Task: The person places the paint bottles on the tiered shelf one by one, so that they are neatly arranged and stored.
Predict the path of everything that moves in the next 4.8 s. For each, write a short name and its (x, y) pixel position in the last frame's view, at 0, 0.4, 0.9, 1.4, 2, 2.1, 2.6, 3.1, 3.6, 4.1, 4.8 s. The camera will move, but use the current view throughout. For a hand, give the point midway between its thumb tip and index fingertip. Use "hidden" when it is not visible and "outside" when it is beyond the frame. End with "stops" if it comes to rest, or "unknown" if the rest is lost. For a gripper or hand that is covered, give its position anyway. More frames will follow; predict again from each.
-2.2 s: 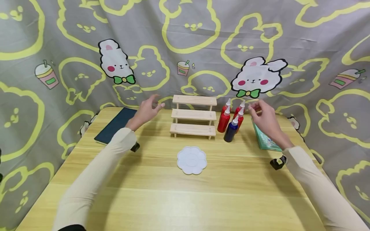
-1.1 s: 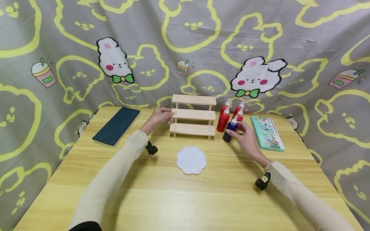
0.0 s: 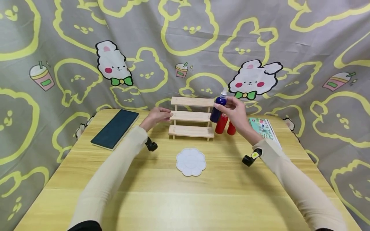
blue paint bottle: (218, 108) (207, 104) (195, 105) (184, 105) (183, 106) (183, 105) (182, 90) stops
right hand: (219, 102) (210, 99) (195, 99) (184, 100) (182, 102) (183, 100) (181, 86) (181, 86) (188, 87) (215, 96) (246, 112)

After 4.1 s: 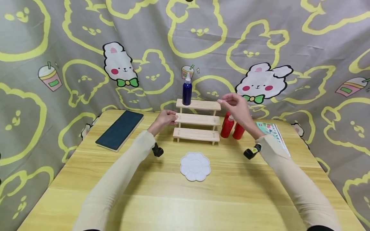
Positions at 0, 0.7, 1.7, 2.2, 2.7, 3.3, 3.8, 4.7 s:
red paint bottle: (239, 130) (239, 130) (240, 127) (240, 128) (249, 112) (232, 97) (219, 94) (213, 94)
right hand: (222, 100) (254, 117) (244, 123) (244, 124) (254, 106) (237, 90) (221, 88) (214, 89)

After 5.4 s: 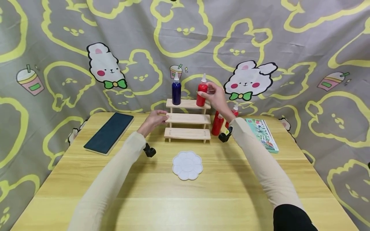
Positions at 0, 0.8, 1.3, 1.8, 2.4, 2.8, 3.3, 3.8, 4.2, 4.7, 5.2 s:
red paint bottle: (217, 124) (217, 124) (217, 124) (217, 124) (218, 125) (218, 124) (222, 121) (216, 111) (200, 109) (182, 107) (180, 107)
right hand: (202, 89) (207, 89) (220, 97) (225, 110) (220, 121) (219, 121) (224, 116) (217, 105) (200, 105) (182, 102) (179, 103)

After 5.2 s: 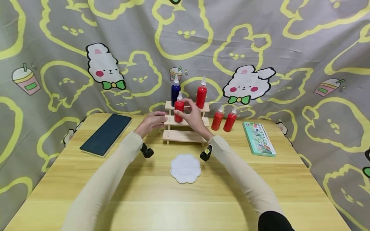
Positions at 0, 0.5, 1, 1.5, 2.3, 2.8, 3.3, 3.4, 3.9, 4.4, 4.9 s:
red paint bottle: (230, 121) (230, 121) (230, 121) (230, 121) (230, 121) (231, 122) (230, 122) (230, 122) (234, 116) (227, 110) (209, 109)
right hand: (178, 106) (176, 107) (180, 112) (202, 107) (238, 107) (235, 113) (233, 117) (233, 117) (240, 108) (233, 100) (212, 100)

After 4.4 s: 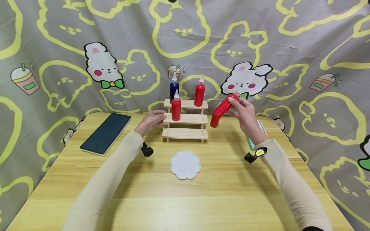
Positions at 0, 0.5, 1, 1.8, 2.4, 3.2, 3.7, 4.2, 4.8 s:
red paint bottle: (225, 106) (208, 106) (196, 109) stops
right hand: (231, 97) (210, 97) (196, 103) (196, 103) (201, 108) (223, 107) (221, 107) (217, 110) (219, 113)

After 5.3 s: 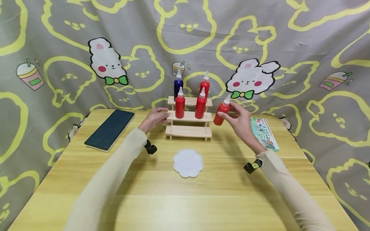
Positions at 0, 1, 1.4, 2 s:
red paint bottle: (221, 113) (192, 122) (188, 122) (185, 122)
right hand: (223, 107) (191, 117) (188, 116) (184, 118)

